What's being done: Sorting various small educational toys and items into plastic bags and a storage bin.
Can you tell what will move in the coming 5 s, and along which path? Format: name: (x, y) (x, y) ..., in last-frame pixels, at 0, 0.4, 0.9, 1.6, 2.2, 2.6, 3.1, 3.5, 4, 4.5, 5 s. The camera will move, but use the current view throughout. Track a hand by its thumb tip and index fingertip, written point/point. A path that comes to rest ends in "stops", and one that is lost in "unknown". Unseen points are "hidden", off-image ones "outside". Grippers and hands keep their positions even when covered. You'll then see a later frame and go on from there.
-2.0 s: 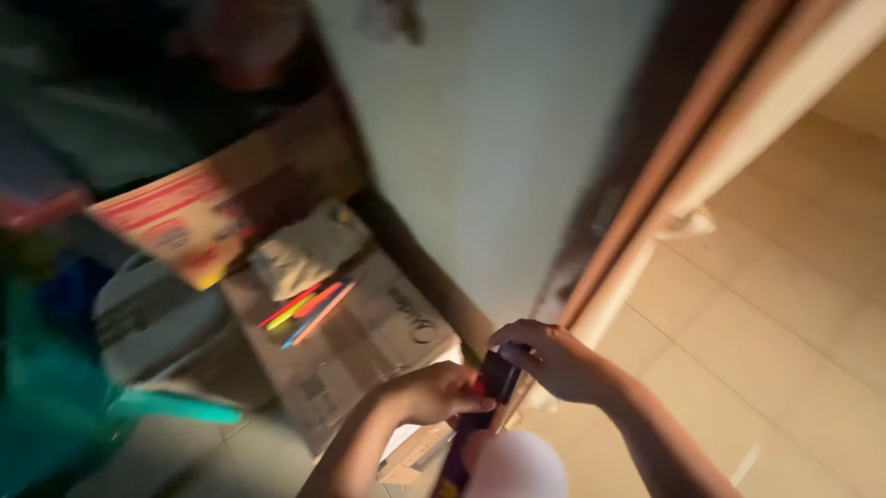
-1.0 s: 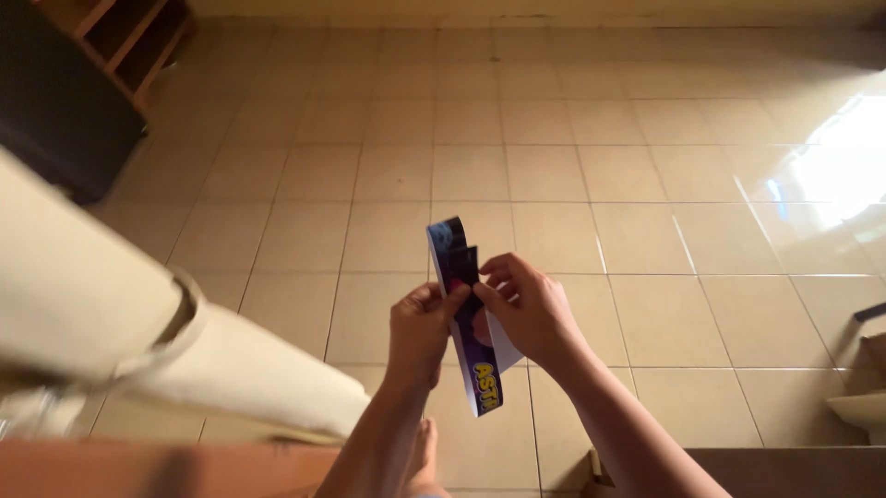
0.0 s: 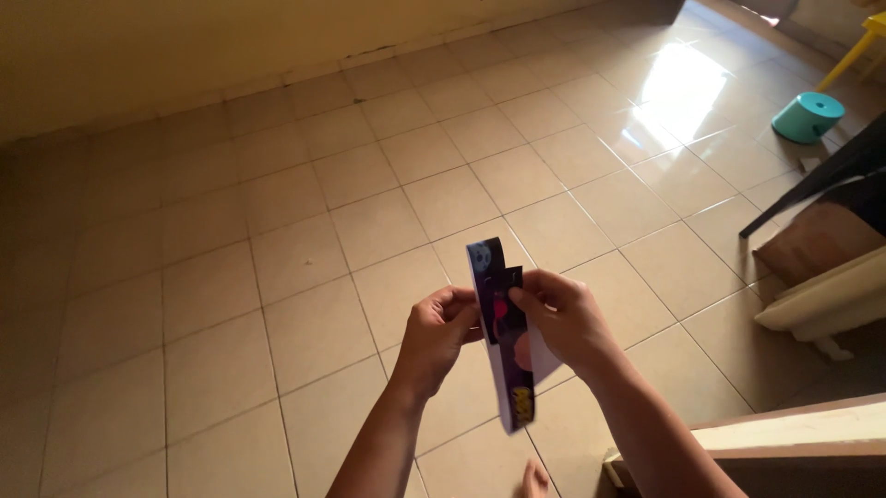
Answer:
purple Kidzilla paper headband with cartoon astronaut: (508, 336) (592, 260) (675, 182) (642, 76) (663, 36) (738, 19) (787, 9) outside outside outside outside
left hand: (479, 300)/(487, 297) (549, 225)/(568, 193) (625, 143)/(625, 133) (604, 48)/(597, 40) (634, 13)/outside (711, 4)/outside outside outside outside outside outside
right hand: (515, 295)/(514, 288) (576, 227)/(569, 231) (645, 153)/(628, 138) (623, 59)/(617, 50) (651, 30)/(647, 28) (724, 11)/(717, 16) outside/(762, 11) outside outside outside outside

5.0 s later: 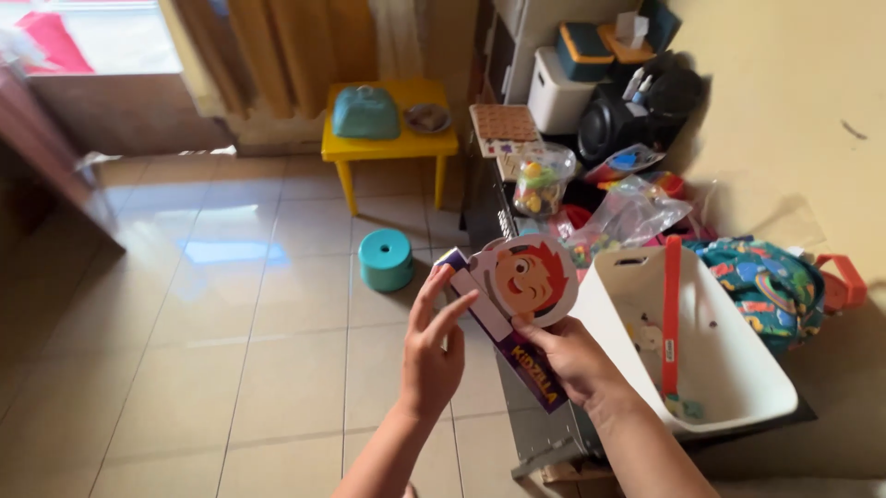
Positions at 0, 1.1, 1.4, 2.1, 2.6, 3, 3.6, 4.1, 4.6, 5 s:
purple Kidzilla paper headband with cartoon astronaut: (512, 304) (569, 167) (589, 197) (577, 237) (581, 211) hidden hidden hidden hidden hidden
long red ruler with barcode sticker: (671, 318) (671, 318) (671, 287) (703, 277) (798, 309) outside outside hidden hidden hidden
left hand: (451, 326)/(475, 294) (547, 170)/(541, 170) (571, 198)/(564, 197) (570, 228)/(538, 228) (617, 223)/(592, 197) (862, 390)/(869, 389) outside unknown
right hand: (519, 320)/(509, 320) (624, 204)/(632, 212) (662, 291)/(678, 293) (693, 261)/(709, 272) (806, 296)/(801, 301) outside unknown

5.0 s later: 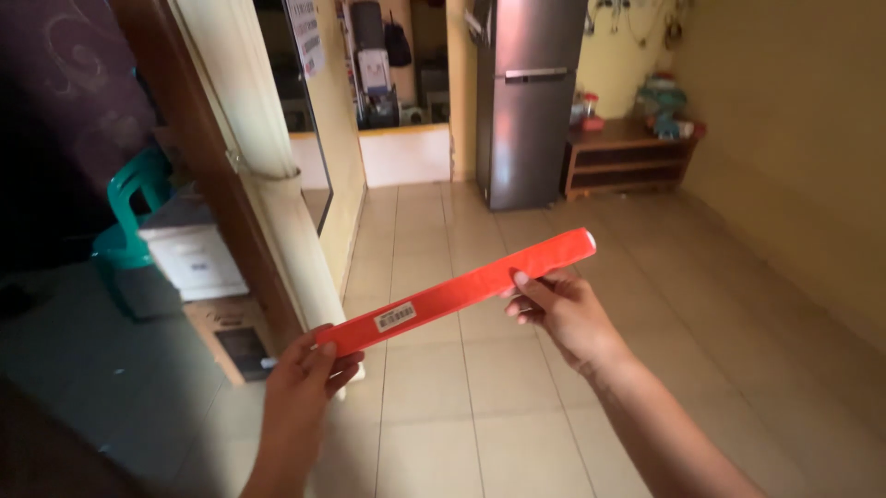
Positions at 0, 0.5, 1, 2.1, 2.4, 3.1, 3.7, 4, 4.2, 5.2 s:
long red ruler with barcode sticker: (457, 293) (410, 126) (449, 58) outside outside outside outside outside outside outside
left hand: (327, 344)/(332, 332) (325, 160)/(329, 157) (389, 90)/(389, 89) (419, 13)/(420, 9) outside outside outside outside outside outside
right hand: (523, 274)/(510, 278) (454, 106)/(446, 116) (485, 35)/(480, 40) outside outside outside outside outside outside outside

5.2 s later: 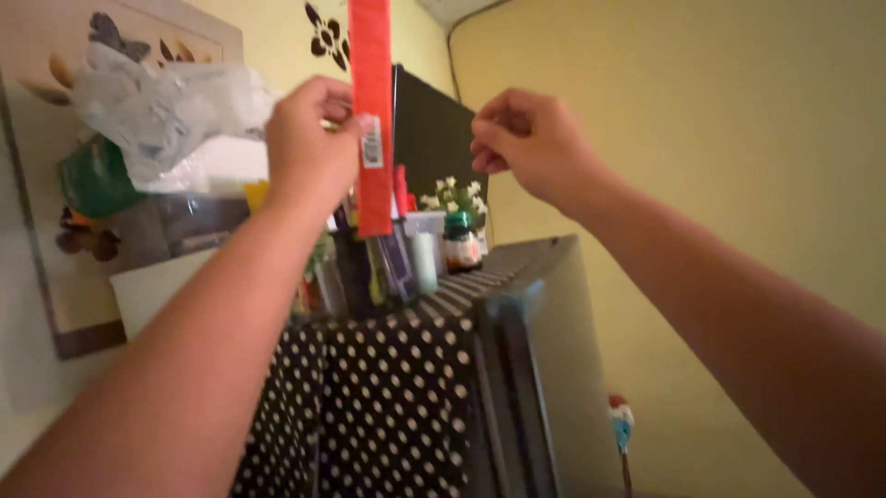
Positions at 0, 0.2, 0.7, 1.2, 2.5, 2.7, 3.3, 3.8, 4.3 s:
long red ruler with barcode sticker: (371, 76) (355, 58) (333, 63) (338, 69) (339, 151) (327, 150) hidden hidden hidden
left hand: (368, 121)/(361, 105) (360, 114)/(349, 103) (342, 95)/(325, 82) (350, 107)/(332, 89) (370, 199)/(326, 165) (443, 234)/(399, 188) unknown
right hand: (479, 126)/(478, 127) (455, 118)/(454, 122) (411, 113)/(412, 118) (404, 122)/(407, 133) (441, 163)/(445, 173) (545, 168)/(546, 177) unknown

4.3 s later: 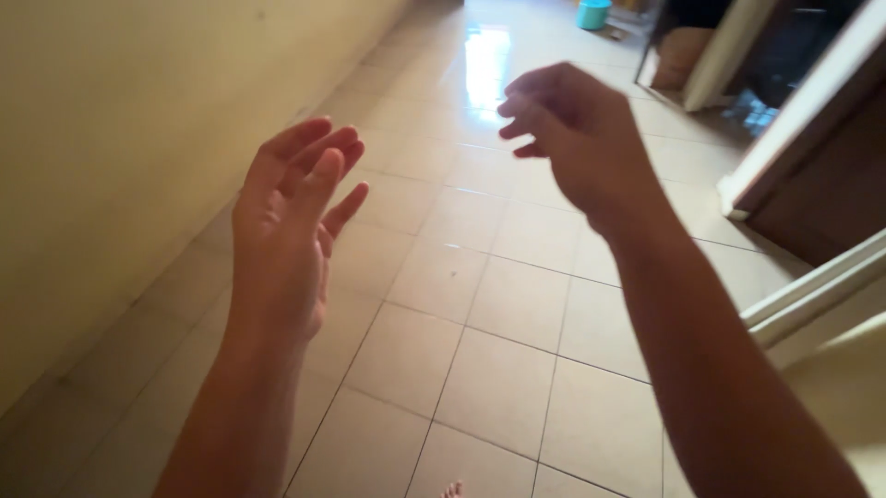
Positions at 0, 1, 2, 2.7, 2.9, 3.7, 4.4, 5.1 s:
left hand: (337, 154)/(327, 124) (465, 164)/(485, 156) (522, 54)/(543, 50) outside outside outside outside outside
right hand: (513, 103)/(510, 96) (589, 171)/(574, 172) (661, 60)/(650, 65) outside outside outside outside outside

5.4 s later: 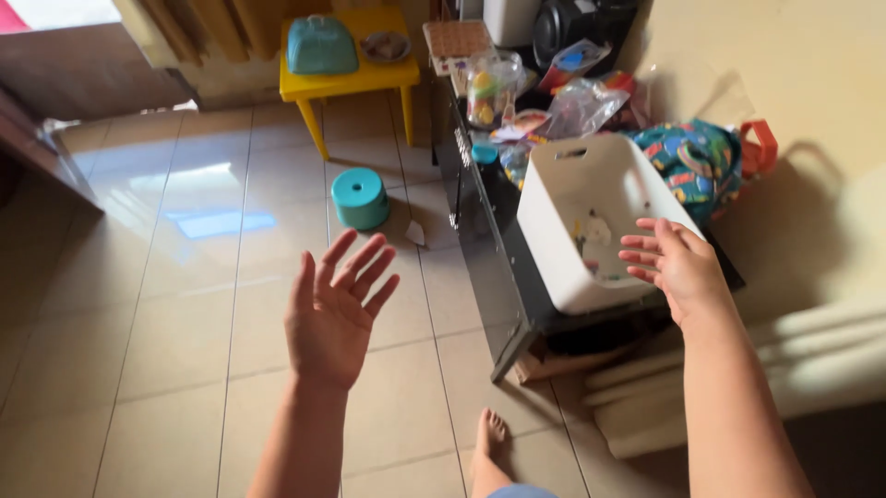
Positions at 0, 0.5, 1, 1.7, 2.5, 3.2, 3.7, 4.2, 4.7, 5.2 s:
small brown puzzle piece: hidden hidden hidden hidden (596, 141) (547, 113) (548, 136) (561, 137) (575, 138) (572, 140)
left hand: (304, 256)/(355, 231) (492, 120)/(513, 123) (597, 128)/(601, 128) (540, 91)/(588, 102) (541, 98)/(588, 111) (530, 96)/(586, 106) (536, 95)/(589, 109) (538, 99)/(592, 115) (544, 104)/(598, 131) (544, 101)/(598, 131)
right hand: (663, 221)/(640, 225) (601, 226)/(601, 227) (580, 253)/(581, 251) (569, 263)/(576, 258) (597, 145)/(600, 143) (547, 124)/(550, 112) (567, 130)/(566, 126) (552, 131)/(562, 116) (575, 140)/(580, 125) (600, 257)/(600, 256)

